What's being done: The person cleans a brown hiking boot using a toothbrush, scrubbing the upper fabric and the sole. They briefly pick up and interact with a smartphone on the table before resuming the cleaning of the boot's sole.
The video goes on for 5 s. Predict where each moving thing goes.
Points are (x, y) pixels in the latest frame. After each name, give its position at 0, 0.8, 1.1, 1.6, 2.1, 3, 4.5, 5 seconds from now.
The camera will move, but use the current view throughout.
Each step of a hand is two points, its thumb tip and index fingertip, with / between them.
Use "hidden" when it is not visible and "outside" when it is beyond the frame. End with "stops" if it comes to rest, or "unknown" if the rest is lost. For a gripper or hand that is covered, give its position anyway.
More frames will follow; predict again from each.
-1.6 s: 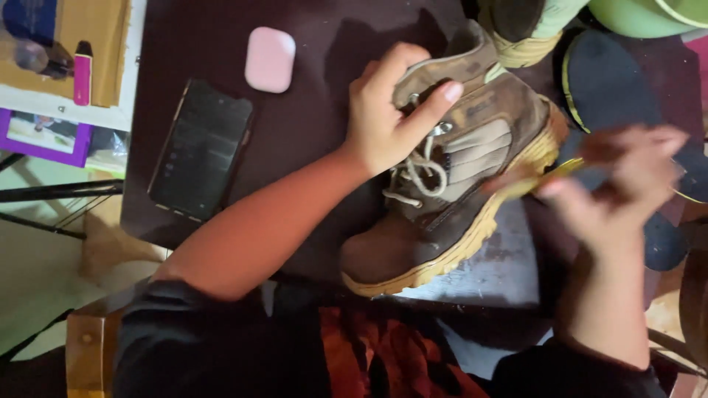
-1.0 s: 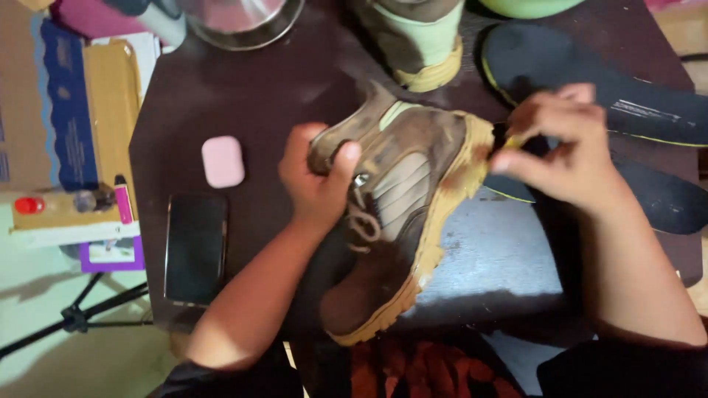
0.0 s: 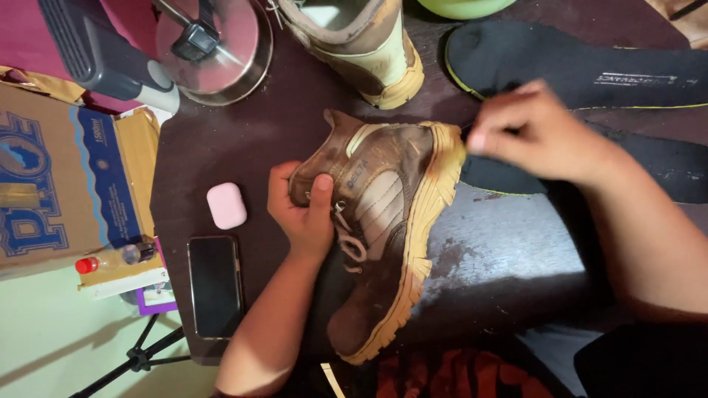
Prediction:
yellow toothbrush: (464, 149) (487, 99) (483, 113) (491, 101) (487, 121) (473, 163) outside (501, 97)
left hand: (323, 178)/(310, 177) (324, 178)/(311, 178) (324, 178)/(311, 177) (321, 176)/(309, 175) (321, 178)/(308, 176) (320, 176)/(310, 171) (331, 175)/(316, 161) (329, 173)/(315, 161)
right hand: (470, 131)/(509, 145) (486, 91)/(494, 112) (489, 97)/(506, 129) (500, 89)/(509, 116) (492, 110)/(494, 126) (484, 118)/(501, 129) outside (518, 96)/(531, 109)

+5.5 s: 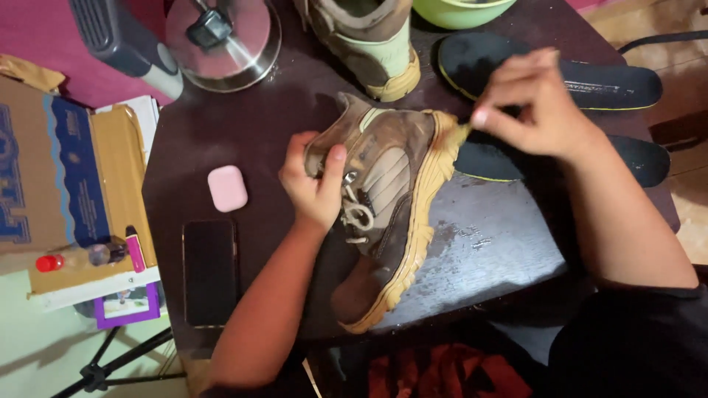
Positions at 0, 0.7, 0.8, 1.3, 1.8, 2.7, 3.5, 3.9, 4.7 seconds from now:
yellow toothbrush: (469, 126) (472, 102) (469, 135) (457, 139) (464, 115) (471, 128) (478, 133) (477, 133) (481, 123)
right hand: (475, 110)/(483, 118) (479, 100)/(489, 110) (477, 116)/(483, 126) (466, 107)/(477, 129) (482, 99)/(479, 118) (470, 94)/(487, 116) (478, 103)/(489, 124) (479, 104)/(494, 123) (489, 92)/(488, 110)

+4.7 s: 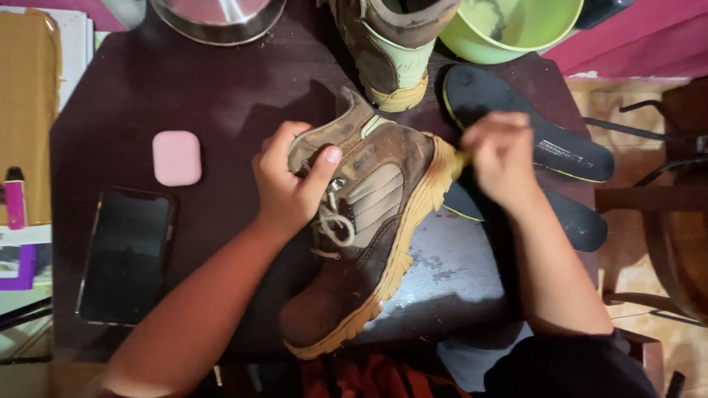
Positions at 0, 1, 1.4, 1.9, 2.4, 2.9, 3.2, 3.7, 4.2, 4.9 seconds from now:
yellow toothbrush: (464, 158) (475, 135) (466, 171) (456, 177) (461, 167) (471, 160) (464, 170) (473, 174) (447, 222) (441, 228)
right hand: (479, 130)/(472, 147) (481, 122)/(483, 145) (472, 139)/(484, 165) (473, 137)/(473, 164) (480, 134)/(485, 160) (485, 142)/(496, 142) (487, 150)/(494, 154) (482, 153)/(487, 160) (460, 187)/(478, 204) (457, 195)/(472, 212)

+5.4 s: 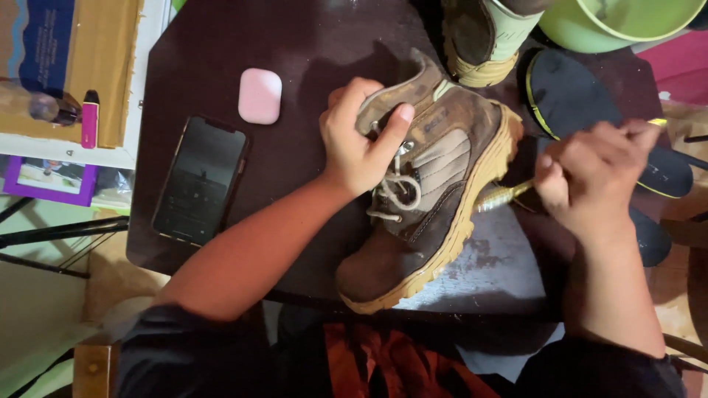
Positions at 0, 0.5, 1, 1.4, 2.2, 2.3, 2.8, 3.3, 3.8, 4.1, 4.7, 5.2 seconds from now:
brown hiking boot: (434, 174) (436, 161) (432, 162) (440, 157) (436, 160) (434, 158) (424, 162) (430, 165) (428, 164) (429, 163) (432, 162) (438, 157)
yellow toothbrush: (528, 185) (506, 205) (462, 249) (504, 199) (498, 236) (473, 254) (468, 264) (431, 283) (462, 282) (519, 242) (514, 204) (496, 203)
left hand: (405, 107)/(387, 104) (398, 95)/(379, 84) (403, 86)/(384, 80) (401, 89)/(384, 77) (411, 89)/(395, 71) stops
right hand: (545, 162)/(550, 185) (522, 178)/(527, 196) (466, 211)/(488, 218) (514, 171)/(524, 195) (507, 222)/(539, 228) (491, 242)/(537, 230) (468, 246)/(512, 249) (432, 264)/(477, 278) (466, 270)/(536, 261) (522, 226)/(566, 240) (515, 171)/(533, 199) (516, 156)/(528, 186)

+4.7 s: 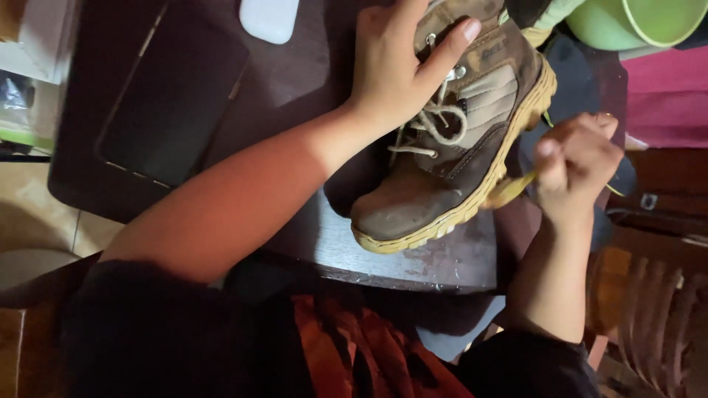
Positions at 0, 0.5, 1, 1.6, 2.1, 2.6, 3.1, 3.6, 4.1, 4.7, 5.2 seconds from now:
brown hiking boot: (467, 122) (471, 118) (435, 105) (441, 109) (461, 116) (523, 135) (419, 151) (455, 177) (451, 157) (464, 152) (462, 150)
yellow toothbrush: (529, 178) (508, 176) (494, 140) (481, 130) (515, 111) (554, 113) (561, 163) (565, 174) (613, 132) (634, 49) (586, 64)
left hand: (471, 25)/outside (461, 25)/(435, 7) (427, 10)/outside (437, 17)/(405, 3) (453, 28)/outside (504, 77)/outside (372, 26)/(377, 20) (457, 120)/(501, 56) (461, 45)/(470, 14) (466, 46)/(478, 8) (467, 45)/(475, 11)
right hand: (545, 144)/(544, 176) (540, 130)/(537, 163) (524, 107)/(527, 133) (515, 93)/(513, 126) (541, 95)/(527, 121) (582, 92)/(567, 131) (539, 192)/(574, 108) (537, 172)/(581, 105) (612, 152)/(631, 120) (658, 76)/(638, 73) (644, 37)/(632, 61)

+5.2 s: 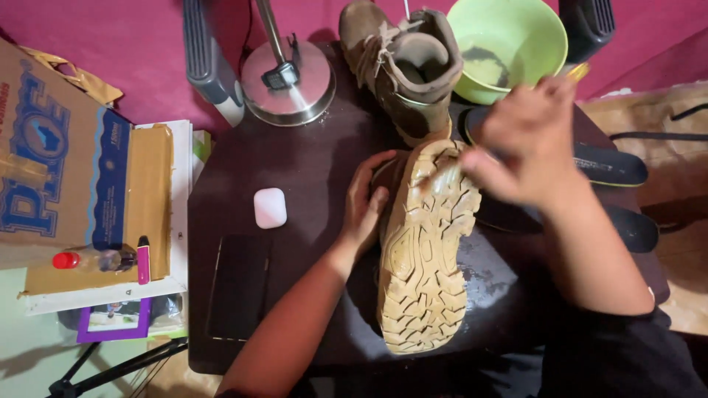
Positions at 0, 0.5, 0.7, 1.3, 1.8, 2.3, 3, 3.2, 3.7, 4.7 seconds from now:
brown hiking boot: (426, 243) (424, 247) (419, 249) (440, 245) (445, 256) stops
yellow toothbrush: (462, 164) (480, 156) (477, 183) (488, 204) (509, 173) (496, 213) (495, 204) (489, 207) stops
left hand: (384, 190)/(392, 157) (379, 183)/(390, 159) (382, 188)/(391, 158) (399, 237)/(402, 162) (408, 278)/(410, 171) (405, 262)/(410, 168) (400, 246)/(413, 169) (401, 245)/(414, 170) (394, 224)/(415, 168) (385, 226)/(409, 173)
right hand: (473, 145)/(499, 141) (476, 165)/(498, 153) (477, 180)/(499, 163) (493, 214)/(484, 198) (530, 198)/(520, 189) (519, 221)/(513, 216) (515, 201)/(513, 201) (515, 200)/(507, 197) (516, 219)/(498, 206) (507, 187)/(495, 187)

